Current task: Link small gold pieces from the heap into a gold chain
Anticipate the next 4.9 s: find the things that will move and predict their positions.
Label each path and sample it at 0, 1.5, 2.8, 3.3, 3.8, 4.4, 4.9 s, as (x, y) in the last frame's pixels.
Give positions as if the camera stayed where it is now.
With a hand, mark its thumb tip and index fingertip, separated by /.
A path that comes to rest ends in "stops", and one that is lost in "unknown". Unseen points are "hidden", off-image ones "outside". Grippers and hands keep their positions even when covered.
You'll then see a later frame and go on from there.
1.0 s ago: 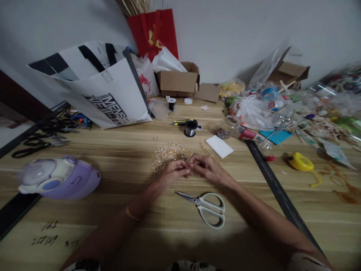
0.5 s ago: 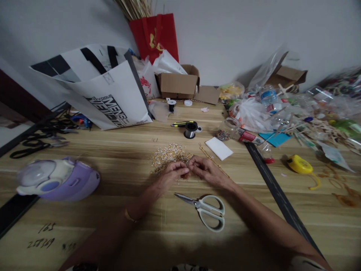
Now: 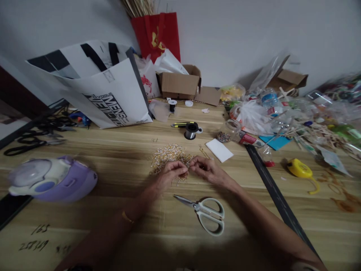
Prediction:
left hand: (188, 170)/(186, 173) (190, 173)/(187, 176) (192, 176)/(188, 177) (191, 173)/(187, 174) (190, 174)/(188, 174) (190, 175)/(187, 174) (193, 177)/(187, 172)

